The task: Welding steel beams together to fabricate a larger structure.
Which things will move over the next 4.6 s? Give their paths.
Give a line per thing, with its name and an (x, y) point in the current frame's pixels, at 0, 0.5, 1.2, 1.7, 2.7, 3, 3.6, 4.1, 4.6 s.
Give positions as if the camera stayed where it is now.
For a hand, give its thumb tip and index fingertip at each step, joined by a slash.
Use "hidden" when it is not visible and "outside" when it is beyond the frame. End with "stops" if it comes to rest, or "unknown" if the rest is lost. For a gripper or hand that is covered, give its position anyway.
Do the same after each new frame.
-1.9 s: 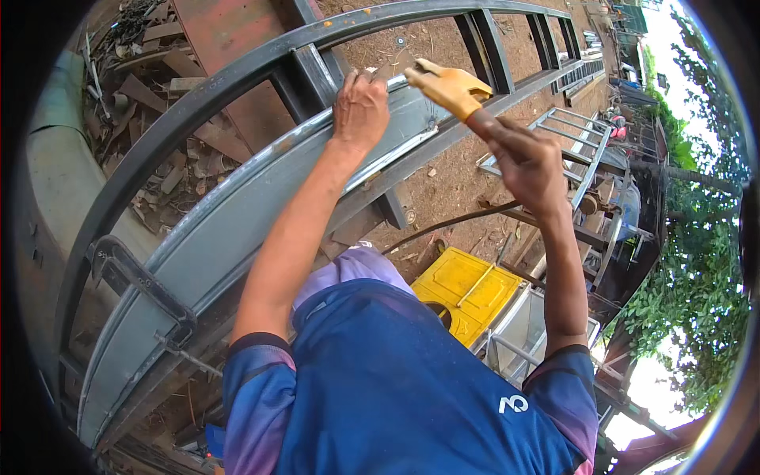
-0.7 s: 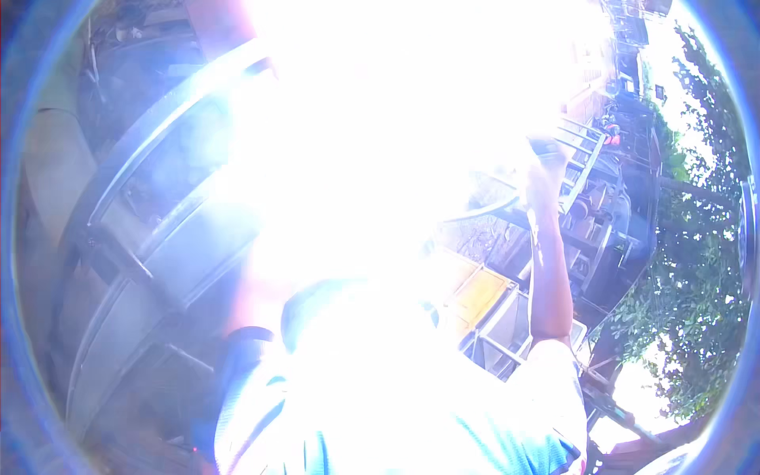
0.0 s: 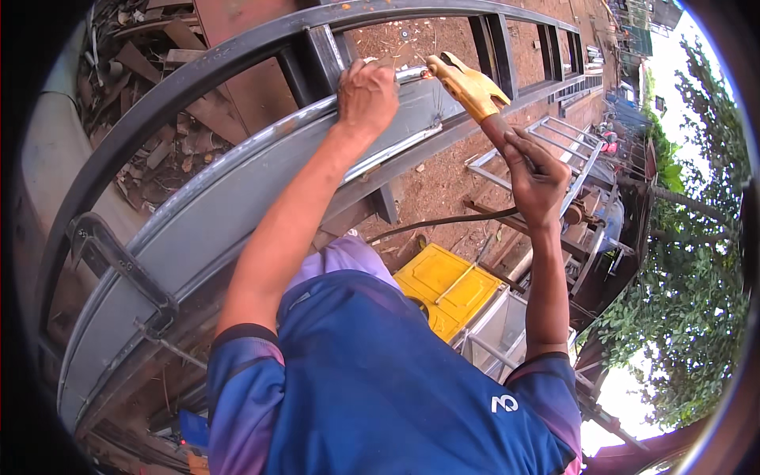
left hand: (393, 85)/(386, 82) (389, 88)/(387, 75) (394, 84)/(388, 83) (379, 88)/(381, 85) (384, 86)/(382, 75) (383, 78)/(384, 67) (400, 82)/(392, 76) stops

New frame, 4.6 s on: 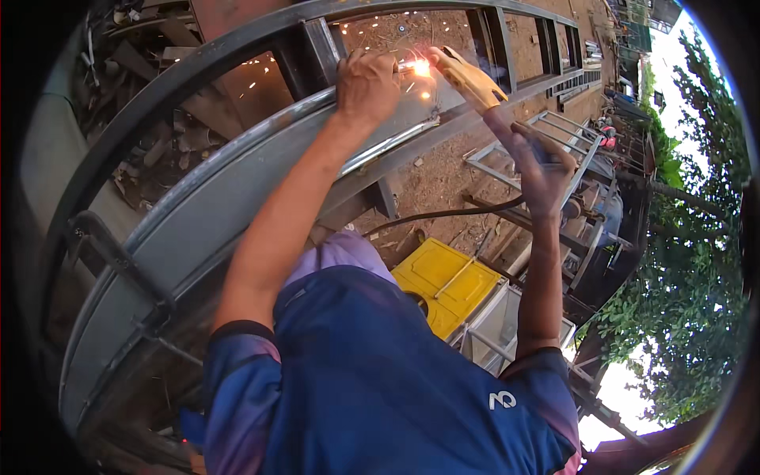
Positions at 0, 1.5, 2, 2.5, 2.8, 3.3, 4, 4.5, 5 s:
yellow electrode holder with red handle: (486, 100) (475, 99) (487, 96) (475, 96) (471, 98) (550, 119) (540, 230) (540, 274) (511, 242)
left hand: (400, 76)/(389, 72) (398, 74)/(391, 69) (390, 74)/(386, 75) (402, 73)/(394, 66) (398, 75)/(391, 69) (399, 74)/(390, 69) (405, 48)/(400, 45) (402, 62)/(389, 60) (391, 42)/(375, 38)
right hand: (518, 137)/(519, 125) (505, 130)/(505, 119) (519, 130)/(517, 121) (508, 127)/(505, 118) (503, 127)/(503, 117) (566, 185)/(563, 160) (525, 266)/(512, 212) (529, 274)/(533, 248) (497, 240)/(507, 229)

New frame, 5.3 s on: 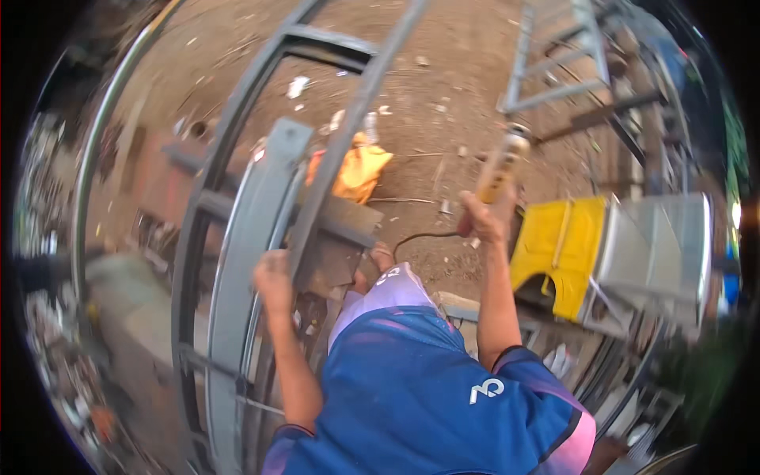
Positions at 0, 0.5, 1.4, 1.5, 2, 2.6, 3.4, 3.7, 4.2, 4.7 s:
yellow electrode holder with red handle: (494, 180) hidden hidden hidden (479, 300) (396, 381) (497, 336) (486, 375) (444, 396) (483, 348)
long welding electrode: hidden hidden hidden hidden (279, 440) (312, 424) (433, 339) (441, 375) (385, 399) (442, 290)
left hand: (281, 251)/(284, 254) (339, 319)/(340, 318) (274, 440)/(271, 440) (264, 441)/(258, 442) (290, 446)/(281, 445) outside (453, 337)/(446, 333) (456, 376)/(452, 372) (415, 408)/(411, 404) (364, 370)/(362, 362)
right hand: (472, 195)/(490, 171) (369, 144)/(367, 125) (388, 286)/(389, 261) (398, 309)/(402, 285) (467, 312)/(474, 295) (391, 385)/(398, 371) (488, 348)/(505, 331) (474, 381)/(499, 360) (436, 401)/(459, 381) (465, 355)/(470, 347)

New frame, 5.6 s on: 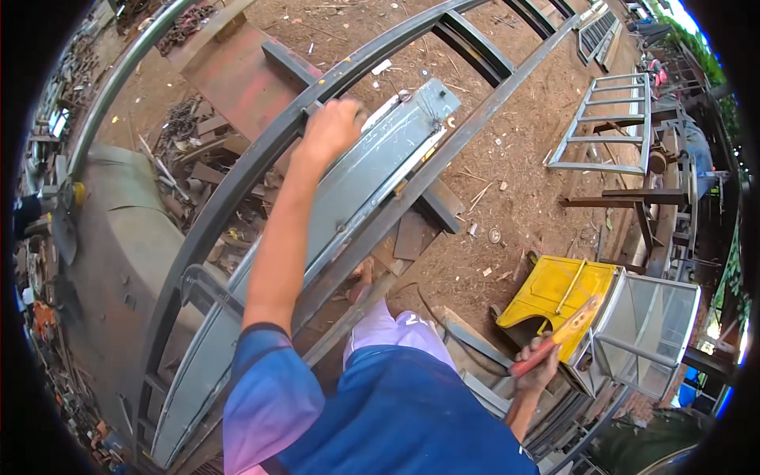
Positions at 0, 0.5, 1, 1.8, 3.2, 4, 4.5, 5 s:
yellow electrode holder with red handle: (562, 334) (593, 208) (505, 162) (481, 163) hidden (476, 164) stops
long welding electrode: (518, 193) (520, 102) (435, 81) (417, 90) hidden (414, 91) stops
left hand: (362, 117)/(356, 115) (389, 84)/(387, 85) (389, 82)/(384, 82) unknown
right hand: (561, 345)/(547, 334) (576, 245)/(569, 240) (487, 196)/(499, 199) (461, 196)/(483, 198) unknown

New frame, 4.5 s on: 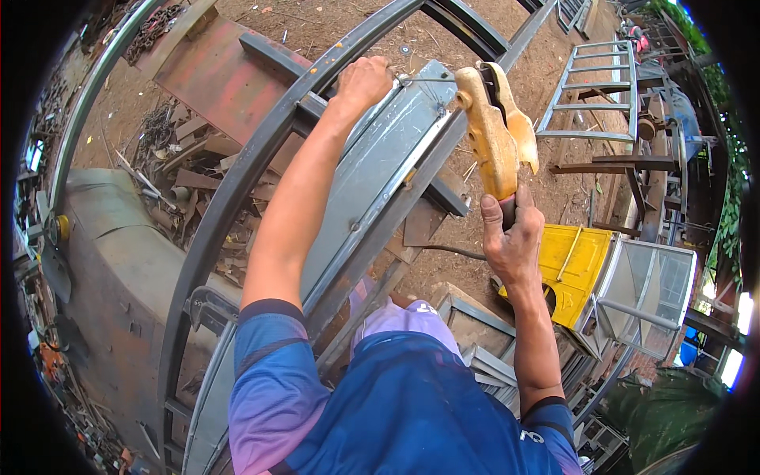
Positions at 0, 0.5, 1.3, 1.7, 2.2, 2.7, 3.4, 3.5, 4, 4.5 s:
yellow electrode holder with red handle: (499, 160) (497, 157) (508, 165) (503, 167) (498, 167) (505, 171) (496, 166) (514, 170) stops
long welding electrode: (430, 80) (426, 81) (439, 82) (433, 86) (443, 88) (440, 87) (451, 81) (453, 80) (444, 87) (447, 84)
left hand: (390, 69)/(383, 65) (392, 66)/(388, 59) (393, 64)/(386, 58) (391, 65)/(384, 56) (392, 65)/(387, 67) (390, 65)/(383, 64) (383, 67)/(388, 61) (397, 63)/(394, 58) (380, 68)/(373, 64) (384, 84)/(378, 79)

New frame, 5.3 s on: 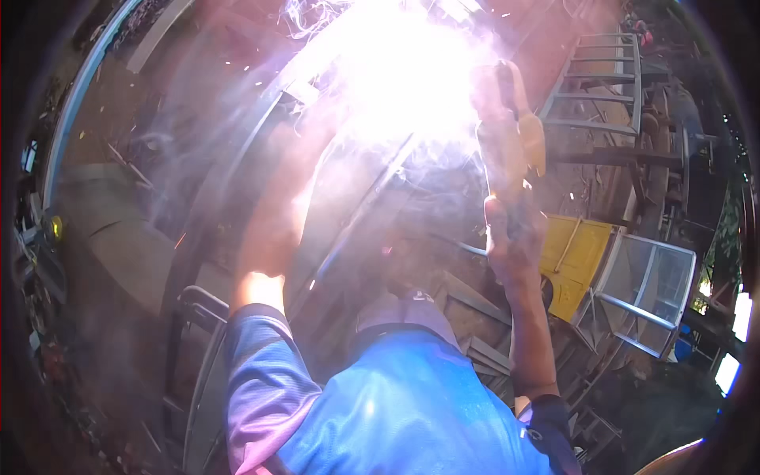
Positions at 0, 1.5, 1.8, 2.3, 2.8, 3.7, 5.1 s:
yellow electrode holder with red handle: (507, 162) (515, 165) (507, 164) (496, 154) (564, 200) (583, 262) (555, 313)
long welding electrode: hidden (449, 69) (438, 71) (440, 71) (509, 89) (561, 164) (545, 252)
short thin metal rod: hidden (385, 64) (378, 66) (363, 70) (318, 137) (327, 180) (317, 315)
left hand: (393, 80)/(388, 71) (380, 66)/(373, 62) (381, 70)/(374, 67) (351, 72)/(347, 75) (296, 146)/(305, 165) (314, 173)/(313, 189) (304, 323)/(295, 318)
right hand: (499, 198)/(511, 187) (498, 203)/(513, 206) (486, 204)/(505, 197) (482, 198)/(502, 192) (539, 231)/(541, 232) (571, 282)/(563, 276) (548, 325)/(539, 326)

